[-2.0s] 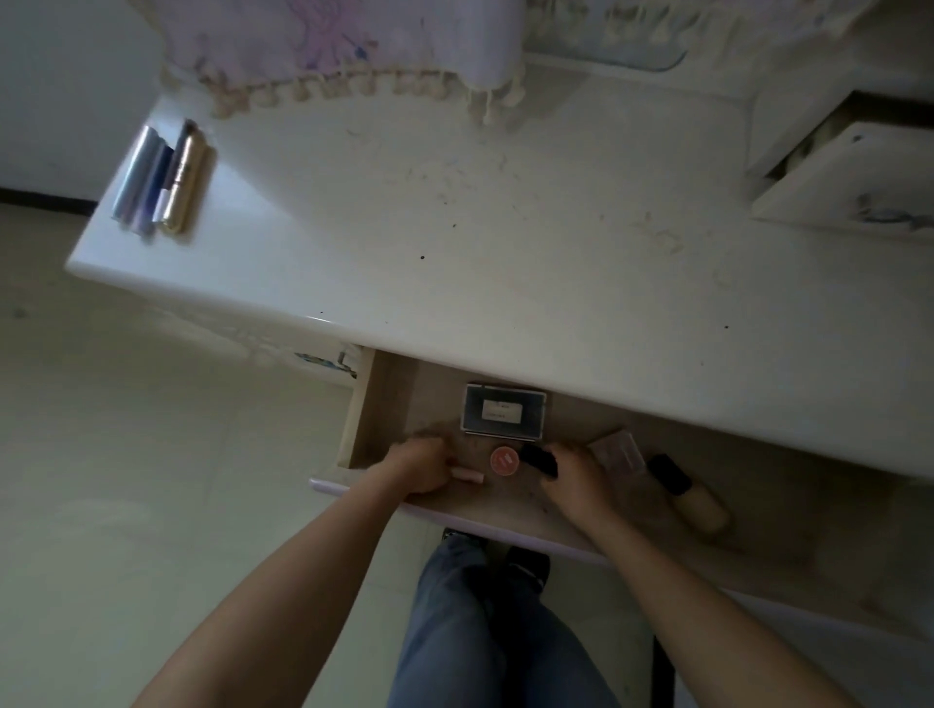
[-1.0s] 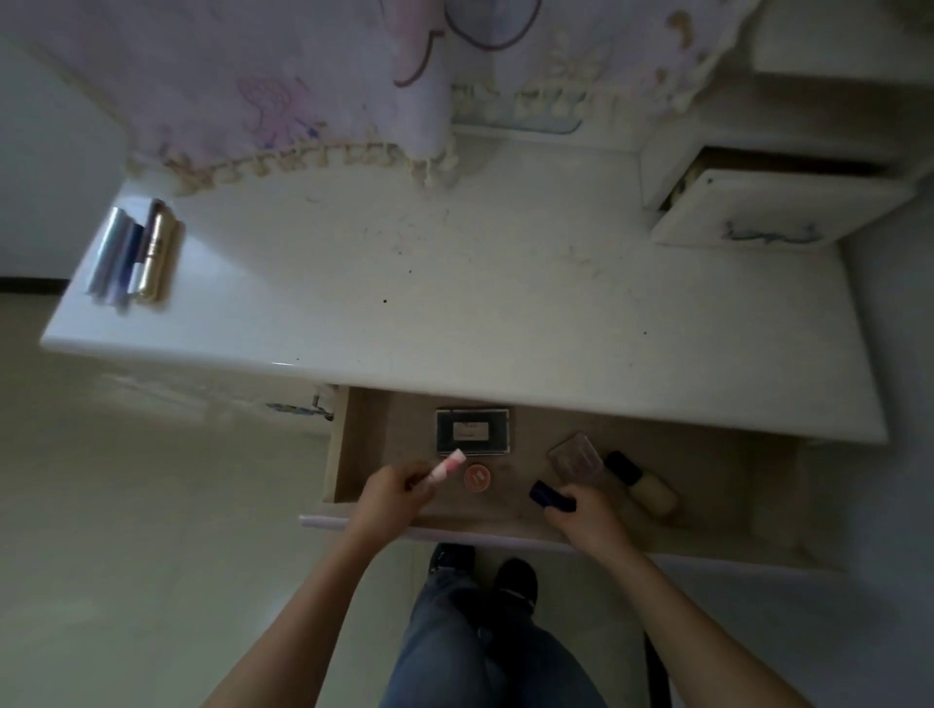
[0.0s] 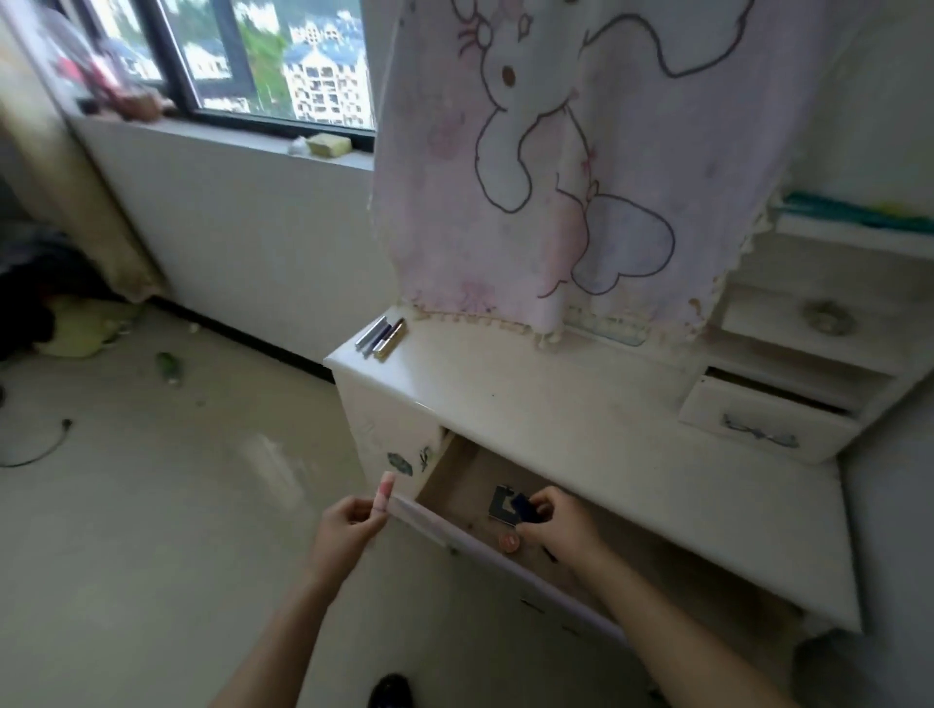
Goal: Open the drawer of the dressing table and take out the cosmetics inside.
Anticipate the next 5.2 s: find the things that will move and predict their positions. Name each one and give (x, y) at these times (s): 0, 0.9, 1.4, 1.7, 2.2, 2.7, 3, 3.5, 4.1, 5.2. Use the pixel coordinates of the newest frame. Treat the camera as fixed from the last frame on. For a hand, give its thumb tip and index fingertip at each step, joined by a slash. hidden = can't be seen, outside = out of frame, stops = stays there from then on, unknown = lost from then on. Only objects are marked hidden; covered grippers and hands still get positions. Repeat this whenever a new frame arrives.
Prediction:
pink lip balm tube: (382, 493) (178, 441) (285, 375) (363, 350) (407, 335) (401, 339) stops
dark navy lipstick: (528, 514) (294, 440) (370, 376) (422, 363) (451, 375) (448, 366) (426, 348) (410, 341) stops
left hand: (387, 511)/(388, 511) (174, 461)/(170, 456) (282, 383)/(274, 387) (358, 356)/(354, 354) (400, 328)/(403, 313) (400, 326)/(404, 319) (381, 328)/(374, 340) (363, 333)/(365, 330) (357, 317)/(364, 330) (444, 470)/(458, 487)
right hand: (513, 527)/(522, 508) (286, 455)/(298, 440) (363, 387)/(372, 380) (416, 372)/(423, 367) (442, 381)/(450, 376) (439, 372)/(448, 368) (420, 347)/(429, 352) (404, 331)/(415, 347) (420, 331)/(435, 337) (513, 604)/(540, 626)

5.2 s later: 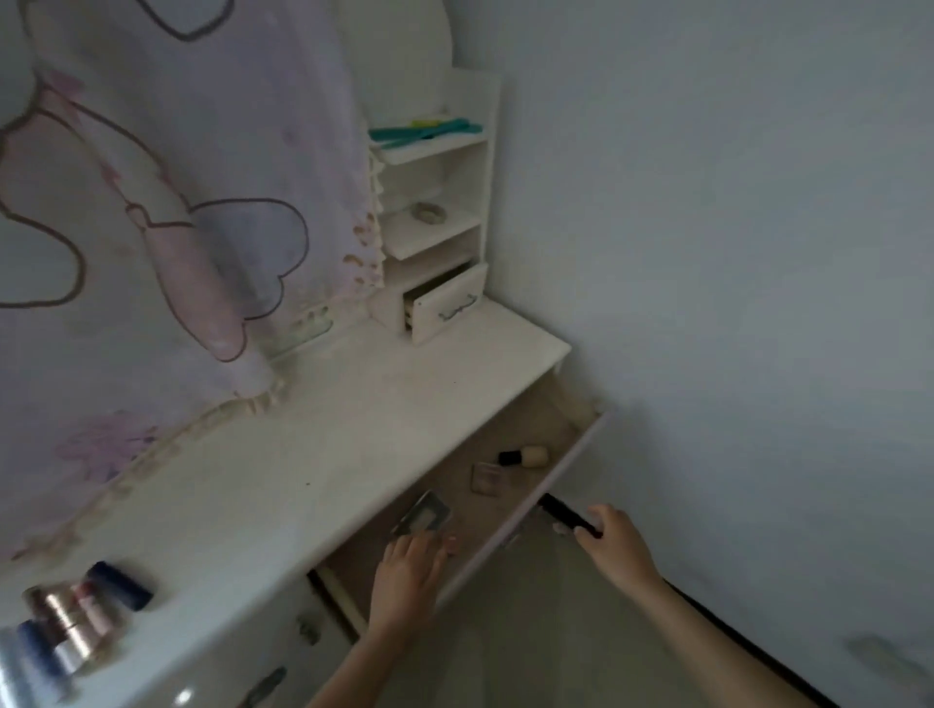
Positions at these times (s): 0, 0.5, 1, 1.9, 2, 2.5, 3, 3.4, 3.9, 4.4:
small round coral makeup pot: hidden (452, 542) (452, 542) (452, 542) (452, 542) (452, 541) (452, 541) (461, 515) (478, 518) outside
foundation bottle with black cap: (524, 457) (524, 457) (524, 457) (520, 453) (518, 457) (519, 465) (523, 460) (533, 455) (495, 429) (447, 523)
left hand: (442, 551)/(437, 553) (495, 559)/(484, 554) (467, 519)/(475, 534) (471, 527)/(446, 534) (468, 533)/(442, 539) (454, 534)/(430, 550) (448, 535)/(453, 550) (474, 518)/(461, 520) (487, 518)/(479, 505) (428, 707)/outside
right hand: (575, 523)/(585, 510) (611, 516)/(612, 501) (581, 456)/(579, 450) (530, 460)/(527, 453) (527, 461)/(523, 452) (524, 463)/(517, 454) (526, 467)/(518, 453) (535, 463)/(525, 453) (504, 439)/(491, 422) (468, 544)/(438, 520)

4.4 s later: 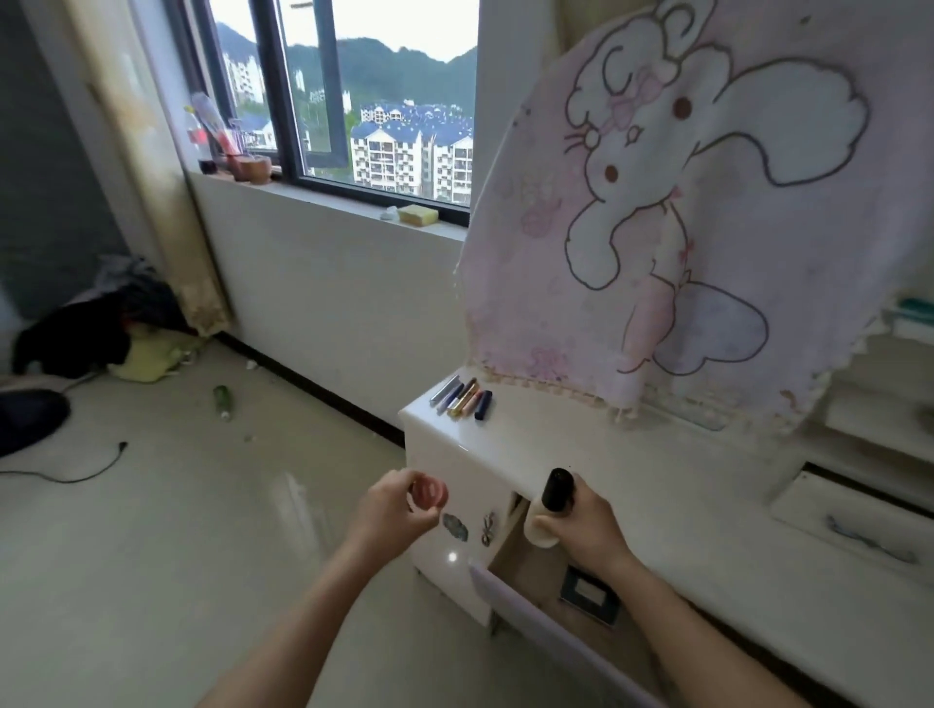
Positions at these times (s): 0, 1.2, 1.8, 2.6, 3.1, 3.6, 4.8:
small round coral makeup pot: (429, 492) (454, 441) (485, 409) (502, 416) stops
foundation bottle with black cap: (550, 509) (545, 440) (558, 418) (547, 413) (533, 394) (524, 391) (523, 393)
left hand: (440, 503)/(434, 482) (457, 443)/(454, 434) (483, 428)/(477, 409) (498, 414)/(486, 421) (439, 412)/(424, 410) (433, 423)/(419, 420) (526, 492)/(535, 500)
right hand: (538, 521)/(546, 494) (530, 442)/(544, 431) (542, 425)/(555, 414) (533, 417)/(546, 407) (521, 395)/(531, 392) (513, 393)/(522, 392) (602, 587)/(632, 585)

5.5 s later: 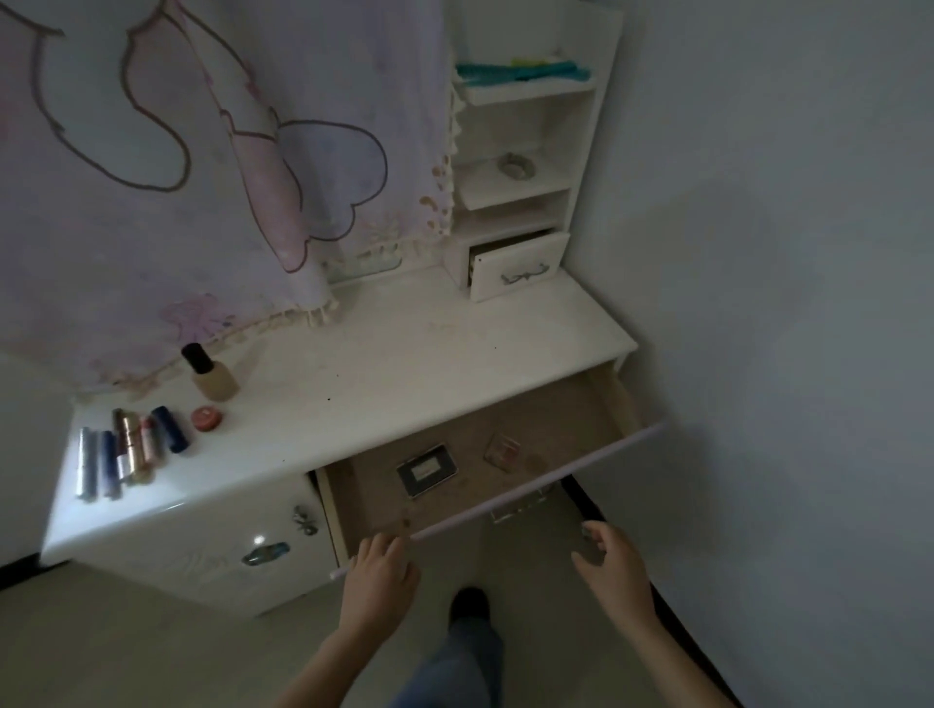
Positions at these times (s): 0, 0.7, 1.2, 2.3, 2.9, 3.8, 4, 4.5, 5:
black rectangular makeup palette: (426, 470) (426, 470) (427, 479) (355, 462) (317, 441) (288, 394) (291, 400) (292, 409) (279, 397)
small clear square blush compact: (505, 453) (505, 453) (499, 452) (488, 378) (430, 352) (347, 339) (337, 344) (328, 355) (339, 352)
left hand: (408, 569)/(407, 558) (432, 492)/(413, 461) (432, 514)/(408, 478) (389, 491)/(334, 467) (342, 466)/(282, 432) (281, 404)/(263, 373) (281, 409)/(268, 378) (278, 419)/(265, 384) (302, 391)/(288, 373)
right hand: (569, 551)/(579, 523) (517, 448)/(519, 441) (497, 464)/(505, 438) (502, 397)/(473, 370) (446, 369)/(408, 340) (357, 347)/(336, 328) (348, 353)/(327, 333) (339, 361)/(314, 344) (361, 358)/(346, 323)

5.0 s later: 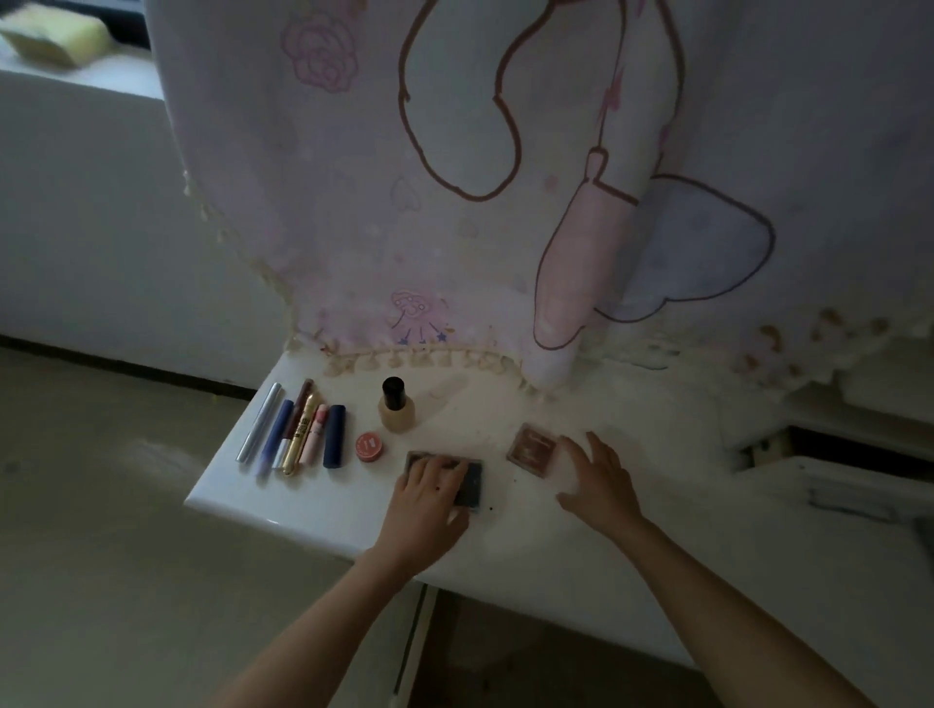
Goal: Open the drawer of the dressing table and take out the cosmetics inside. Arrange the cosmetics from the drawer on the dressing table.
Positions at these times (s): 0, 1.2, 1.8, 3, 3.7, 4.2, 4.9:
wide drawer with lilac front: (533, 657) (533, 657) outside outside (666, 673) (652, 659) (527, 649)
left hand: (471, 507)/(469, 465) outside outside outside/(565, 623) (541, 692)/(570, 623) (547, 676)/(561, 608) outside
right hand: (555, 490)/(563, 429) outside outside outside outside outside outside

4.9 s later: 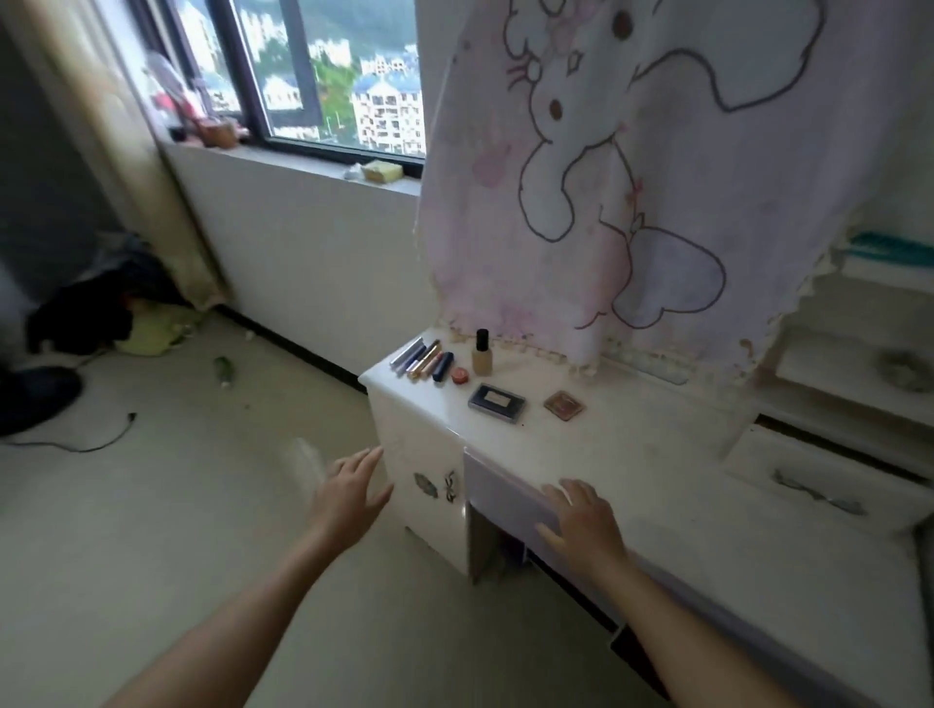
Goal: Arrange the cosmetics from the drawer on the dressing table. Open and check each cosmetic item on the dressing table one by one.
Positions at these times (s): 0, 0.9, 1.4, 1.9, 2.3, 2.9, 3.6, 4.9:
slim silver cosmetic pencil: (406, 353) (406, 353) (406, 353) (406, 353) (406, 353) (406, 353) (385, 335) (344, 210)
left hand: (393, 478)/(378, 443) (103, 465)/(135, 432) (234, 381)/(238, 364) (269, 355)/(272, 354) (323, 349)/(329, 349) (385, 348)/(392, 349) (375, 340)/(379, 340) (338, 218)/(333, 228)
right hand: (533, 513)/(544, 475) (279, 453)/(296, 424) (341, 395)/(341, 376) (364, 355)/(366, 355) (397, 340)/(401, 342) (426, 335)/(426, 339) (407, 331)/(399, 331) (357, 187)/(362, 199)

